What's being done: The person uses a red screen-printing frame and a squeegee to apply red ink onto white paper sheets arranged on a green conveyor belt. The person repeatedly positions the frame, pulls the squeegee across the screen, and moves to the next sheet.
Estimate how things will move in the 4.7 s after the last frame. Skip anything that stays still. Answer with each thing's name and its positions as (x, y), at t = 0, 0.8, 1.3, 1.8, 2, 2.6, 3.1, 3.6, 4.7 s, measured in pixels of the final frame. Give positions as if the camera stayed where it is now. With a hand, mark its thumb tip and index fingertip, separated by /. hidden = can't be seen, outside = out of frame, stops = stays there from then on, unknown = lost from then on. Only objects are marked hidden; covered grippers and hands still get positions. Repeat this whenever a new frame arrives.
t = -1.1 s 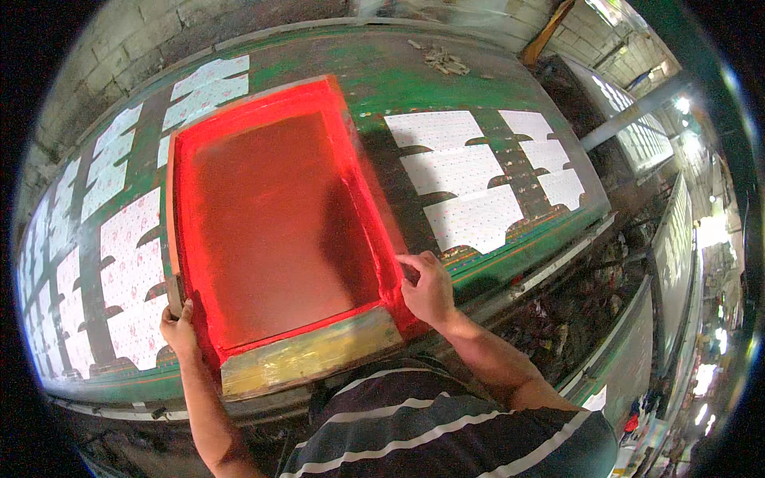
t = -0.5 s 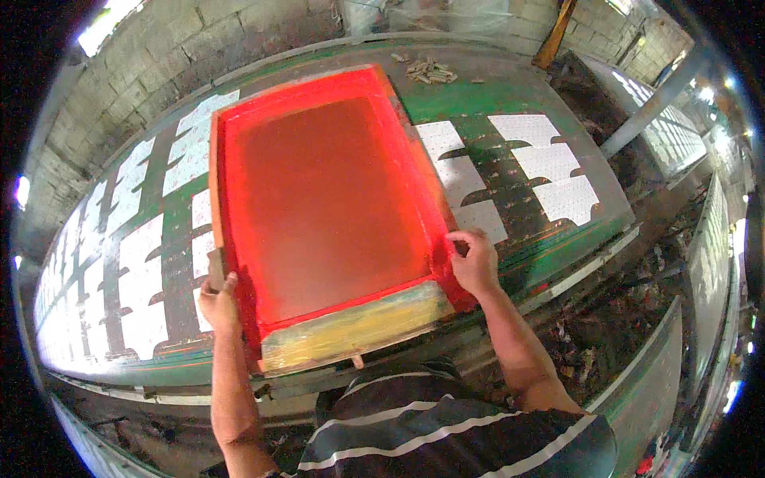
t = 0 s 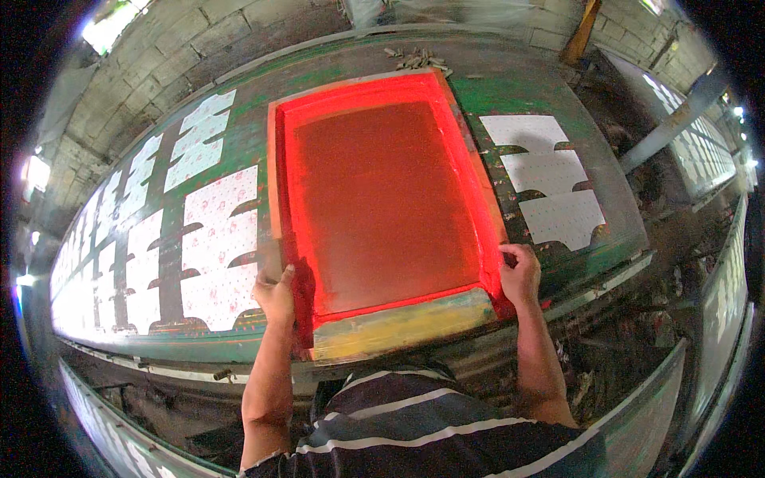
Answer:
red screen-printing frame: (380, 206) (388, 210) (383, 222) (378, 221) (381, 218) (379, 206) (385, 213) (390, 222) (403, 217)
wooden squeegee: (404, 326) (407, 317) (414, 322) (398, 264) (387, 206) (366, 106) (375, 122) (405, 237) (413, 316)
left hand: (290, 268)/(281, 265) (303, 258)/(293, 262) (288, 253)/(288, 245) (286, 259)/(288, 251) (283, 264)/(285, 256) (280, 277)/(281, 269) (277, 274)/(280, 268) (281, 257)/(284, 250) (292, 256)/(282, 257)
right hand: (504, 262)/(502, 249) (445, 324)/(423, 310) (435, 320)/(413, 311) (418, 266)/(396, 255) (400, 208)/(383, 200) (381, 106)/(364, 103) (386, 123)/(376, 123) (416, 239)/(402, 235) (514, 264)/(513, 250)

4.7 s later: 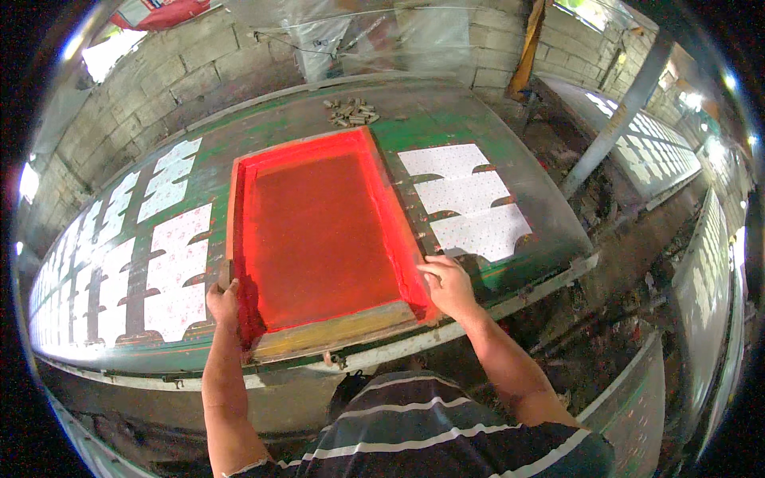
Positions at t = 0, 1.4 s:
red screen-printing frame: (320, 241) (412, 204)
wooden squeegee: (335, 331) (444, 301)
left hand: (234, 280)/(227, 282) (320, 258)/(311, 256)
right hand: (422, 276)/(422, 263) (509, 241)/(505, 230)

